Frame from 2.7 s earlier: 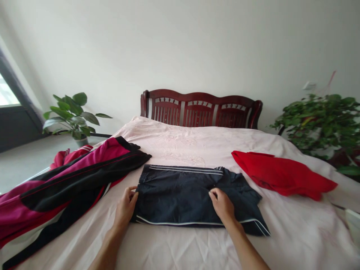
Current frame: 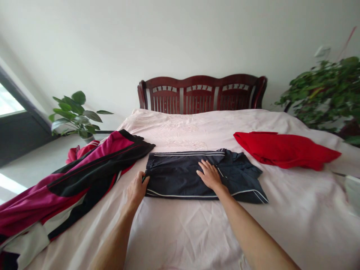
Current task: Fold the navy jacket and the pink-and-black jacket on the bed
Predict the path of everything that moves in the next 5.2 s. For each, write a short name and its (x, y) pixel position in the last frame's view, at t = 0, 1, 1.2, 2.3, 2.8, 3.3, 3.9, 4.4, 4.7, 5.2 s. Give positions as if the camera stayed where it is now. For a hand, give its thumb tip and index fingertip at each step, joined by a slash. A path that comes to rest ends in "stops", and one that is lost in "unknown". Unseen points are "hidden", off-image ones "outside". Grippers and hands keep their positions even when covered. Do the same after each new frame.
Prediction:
navy jacket with white stripes: (200, 177) (200, 176) (197, 177) (200, 178) (203, 176) (200, 177) (177, 183) (184, 180) (198, 181) (198, 182)
left hand: (148, 177)/(145, 178) (150, 174)/(150, 166) (168, 170)/(165, 161) (166, 173)/(164, 164) (150, 162)/(144, 164) (152, 164)/(150, 165) (130, 170)/(130, 171) (153, 153)/(151, 151) (182, 159)/(180, 155) (183, 180)/(185, 171)
right hand: (198, 170)/(199, 163) (199, 170)/(199, 163) (198, 170)/(199, 163) (209, 153)/(212, 147) (185, 169)/(188, 162) (186, 169)/(188, 161) (159, 180)/(160, 171) (160, 182)/(161, 168) (186, 156)/(173, 157) (187, 168)/(186, 164)

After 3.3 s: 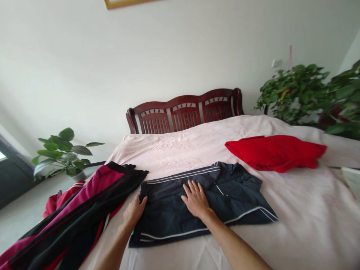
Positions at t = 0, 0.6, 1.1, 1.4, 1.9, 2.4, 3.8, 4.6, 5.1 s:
navy jacket with white stripes: (200, 201) (175, 215) (182, 211) (198, 209) (197, 210) (199, 207) (196, 210) (179, 218) (193, 206)
left hand: (145, 196)/(143, 197) (119, 211)/(119, 211) (141, 186)/(140, 183) (176, 186)/(173, 181) (179, 211)/(181, 199) (195, 225)/(192, 207) (164, 216)/(163, 209) (146, 212)/(145, 202) (188, 193)/(182, 182)
right hand: (182, 195)/(184, 185) (153, 217)/(155, 203) (155, 219)/(154, 200) (180, 180)/(167, 183) (183, 194)/(181, 189) (177, 184)/(177, 172) (181, 189)/(183, 177) (159, 205)/(162, 194) (197, 178)/(183, 182)

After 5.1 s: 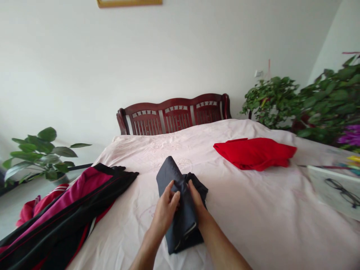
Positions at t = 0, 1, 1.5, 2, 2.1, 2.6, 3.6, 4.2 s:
navy jacket with white stripes: (181, 204) (187, 201) (185, 195) (167, 203) stops
left hand: (177, 191)/(171, 181) (208, 226)/(202, 208) unknown
right hand: (186, 177)/(173, 182) (186, 186)/(185, 175) (190, 182)/(192, 174) unknown

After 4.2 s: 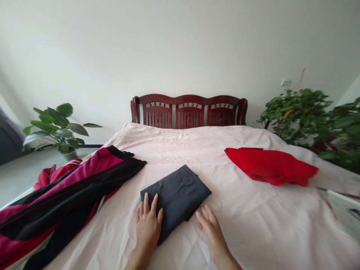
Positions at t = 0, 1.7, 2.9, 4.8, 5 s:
navy jacket with white stripes: (175, 200) (293, 142) (273, 157) stops
pink-and-black jacket: (74, 186) (74, 186) (74, 186) hidden (101, 175)
right hand: (199, 209)/(203, 202) (288, 147)/(293, 142) (224, 188)/(221, 181) (223, 196)/(221, 190) (222, 195)/(222, 189)

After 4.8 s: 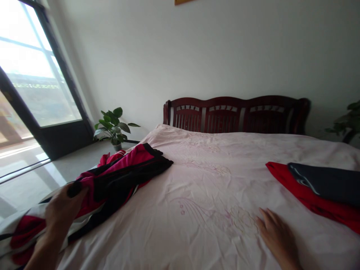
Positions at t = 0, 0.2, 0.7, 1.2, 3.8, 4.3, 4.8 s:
pink-and-black jacket: hidden (139, 166) (184, 201) (182, 200) (201, 208) (204, 205) (188, 223)
right hand: (259, 220)/(257, 211) (259, 219)/(258, 210) (261, 219)/(259, 211) (245, 220)/(238, 211) (239, 185)/(241, 184) (245, 187)/(240, 187) (249, 239)/(237, 223)

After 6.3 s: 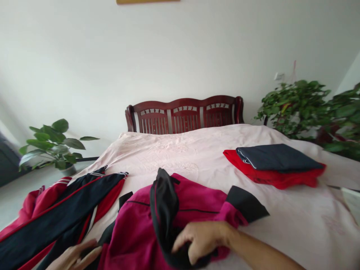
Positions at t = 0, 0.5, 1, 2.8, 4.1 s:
pink-and-black jacket: (174, 218) (182, 222) (175, 234) (180, 207) (193, 211)
right hand: (191, 257)/(176, 253) (182, 187)/(182, 182) (181, 243)/(175, 248) (237, 133)/(230, 129) (237, 180)/(236, 174)

